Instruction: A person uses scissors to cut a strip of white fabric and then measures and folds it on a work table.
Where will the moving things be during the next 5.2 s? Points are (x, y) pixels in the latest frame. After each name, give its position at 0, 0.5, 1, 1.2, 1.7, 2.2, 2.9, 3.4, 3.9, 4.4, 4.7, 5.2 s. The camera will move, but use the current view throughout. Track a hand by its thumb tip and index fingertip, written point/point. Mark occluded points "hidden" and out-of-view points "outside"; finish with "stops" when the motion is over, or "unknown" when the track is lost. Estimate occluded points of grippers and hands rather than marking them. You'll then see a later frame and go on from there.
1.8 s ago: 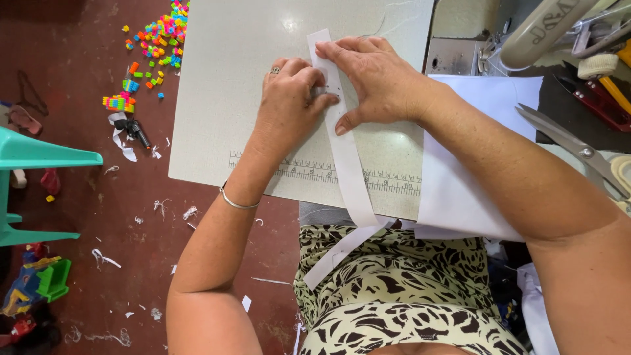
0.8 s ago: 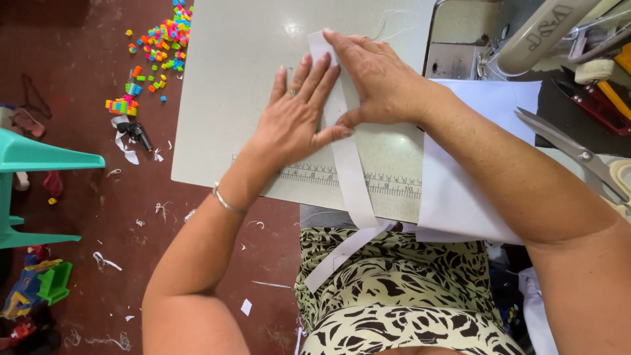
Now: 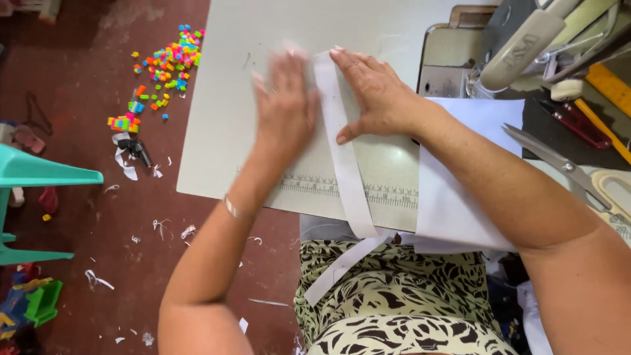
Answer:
long white fabric strip: (349, 179) (340, 154) (342, 159) (344, 159) (347, 159) (359, 162) (355, 162) (355, 158) (351, 164) (346, 161) (350, 173) (346, 168)
left hand: (317, 98)/(302, 60) (349, 114)/(319, 57) (318, 39)/(300, 0) (331, 118)/(319, 86) (359, 155)/(336, 105) (328, 35)/(307, 39) (393, 242)/(372, 195) (386, 220)/(370, 187) (330, 81)/(319, 50) (329, 58)/(326, 63) (356, 128)/(332, 86) (359, 150)/(339, 103)
right hand: (338, 142)/(333, 50) (334, 133)/(321, 79) (329, 148)/(320, 86) (326, 129)/(323, 80) (337, 105)/(324, 79) (335, 116)/(326, 74) (330, 111)/(327, 72) (331, 109)/(329, 70) (335, 106)/(326, 78) (334, 111)/(327, 76) (334, 106)/(326, 75) (335, 95)/(326, 71)

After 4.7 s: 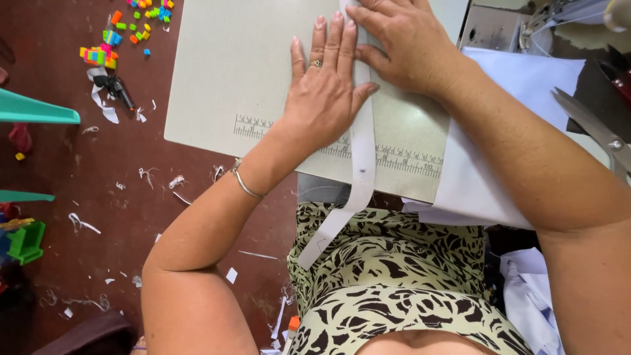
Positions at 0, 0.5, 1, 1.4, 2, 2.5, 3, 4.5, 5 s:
long white fabric strip: (363, 133) (360, 127) (362, 110) (359, 109) (357, 110) (359, 114) (364, 107) (345, 89) (345, 84)
left hand: (377, 79)/(353, 24) (379, 106)/(360, 46) (384, 164)/(375, 94) (353, 152)/(347, 133) (304, 150)/(319, 145) (321, 141)/(321, 93) (366, 42)/outside (359, 38)/outside (359, 38)/outside
right hand: (353, 49)/(347, 8) (357, 35)/(350, 1) (353, 49)/(348, 5) (353, 49)/(350, 1) (349, 46)/outside (354, 44)/(354, 8) (347, 50)/(339, 2) (355, 94)/(363, 92) (356, 90)/(364, 89)

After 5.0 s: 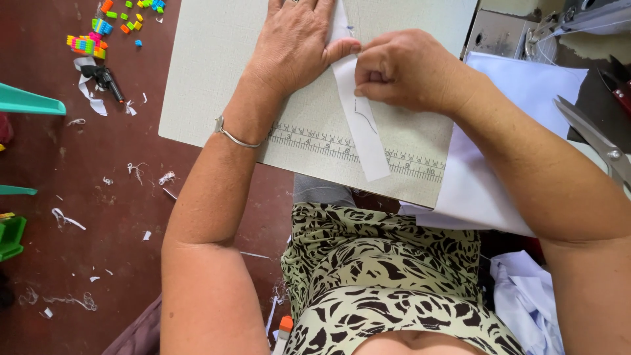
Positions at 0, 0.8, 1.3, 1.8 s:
left hand: (364, 42)/outside (360, 113)/(344, 48) (373, 142)/(343, 49) (372, 143)/(343, 48)

